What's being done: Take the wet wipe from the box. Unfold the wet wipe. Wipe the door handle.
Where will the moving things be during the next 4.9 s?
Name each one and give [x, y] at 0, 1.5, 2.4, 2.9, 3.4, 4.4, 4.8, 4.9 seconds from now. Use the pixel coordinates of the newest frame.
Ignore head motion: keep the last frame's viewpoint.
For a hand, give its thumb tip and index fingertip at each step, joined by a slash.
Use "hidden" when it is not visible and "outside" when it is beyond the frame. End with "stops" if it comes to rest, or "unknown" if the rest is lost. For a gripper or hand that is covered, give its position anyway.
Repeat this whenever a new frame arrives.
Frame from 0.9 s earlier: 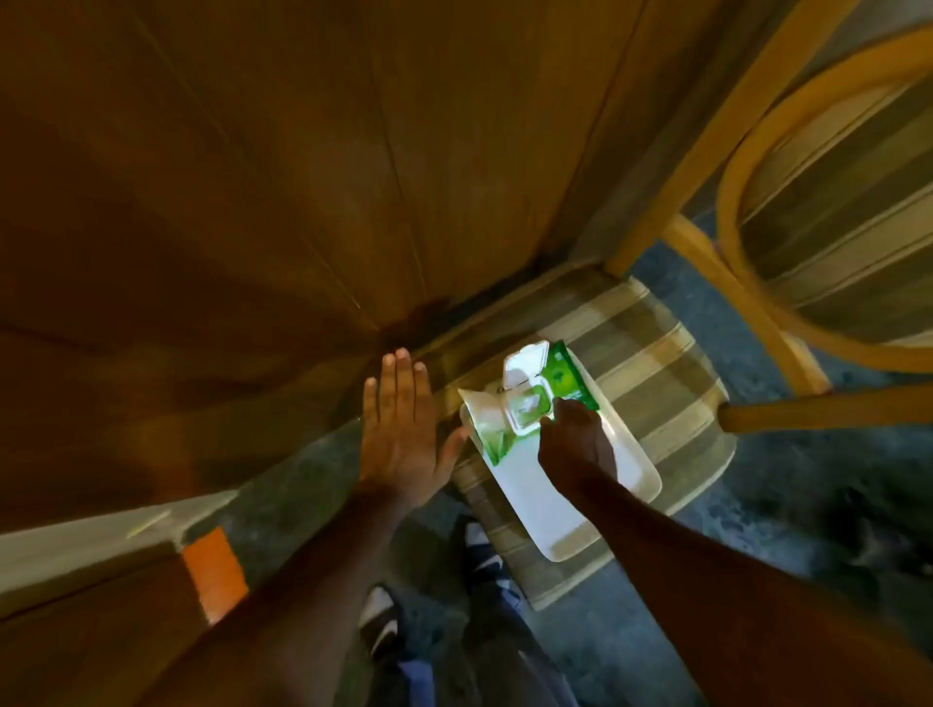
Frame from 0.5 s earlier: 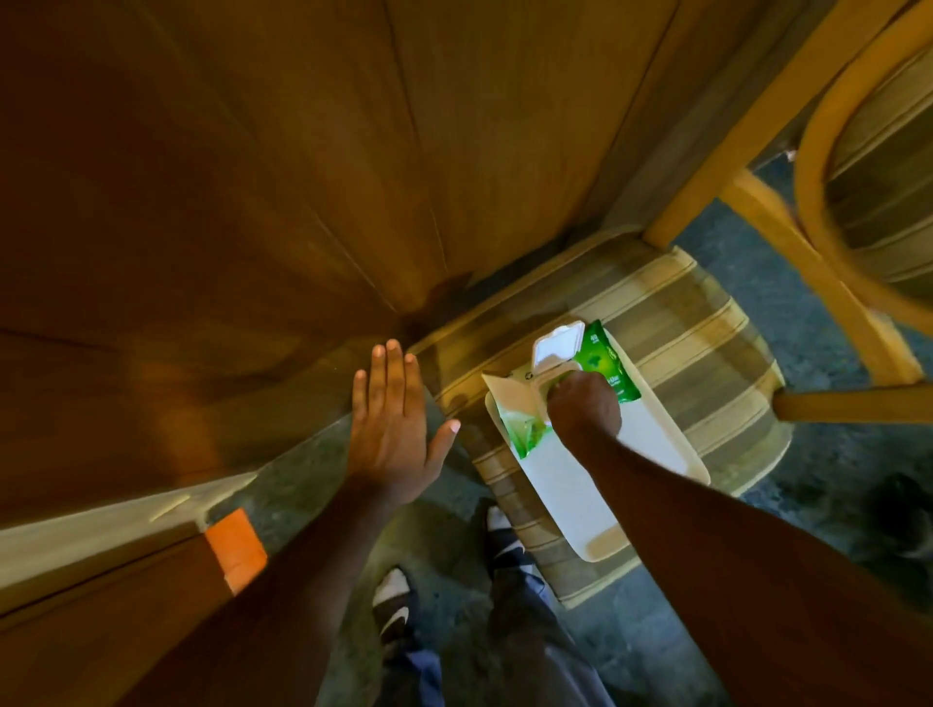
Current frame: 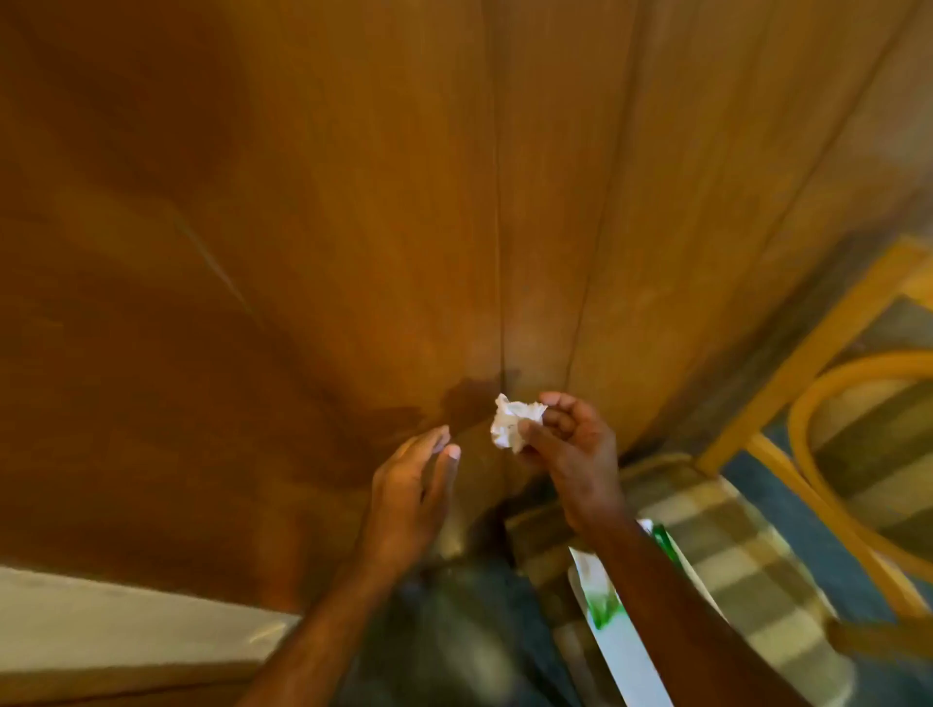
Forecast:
white wet wipe: [515, 423] outside outside outside outside outside outside outside
left hand: [448, 442]/[439, 416] outside unknown
right hand: [513, 422]/[522, 402] outside outside outside outside outside outside outside

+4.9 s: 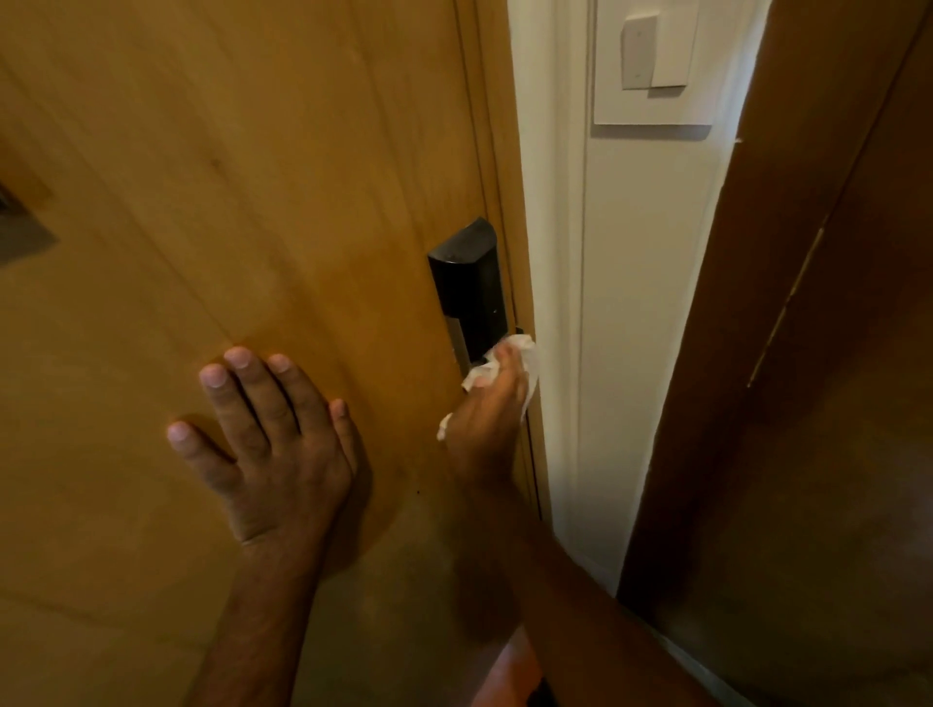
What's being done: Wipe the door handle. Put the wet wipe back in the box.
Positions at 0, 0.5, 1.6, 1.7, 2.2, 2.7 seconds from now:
white wet wipe: [496, 375] [461, 472] outside outside outside hidden
left hand: [331, 398]/[259, 357] [323, 396]/[250, 354] outside outside outside outside
right hand: [484, 381]/[499, 345] [479, 440]/[478, 432] outside outside outside outside

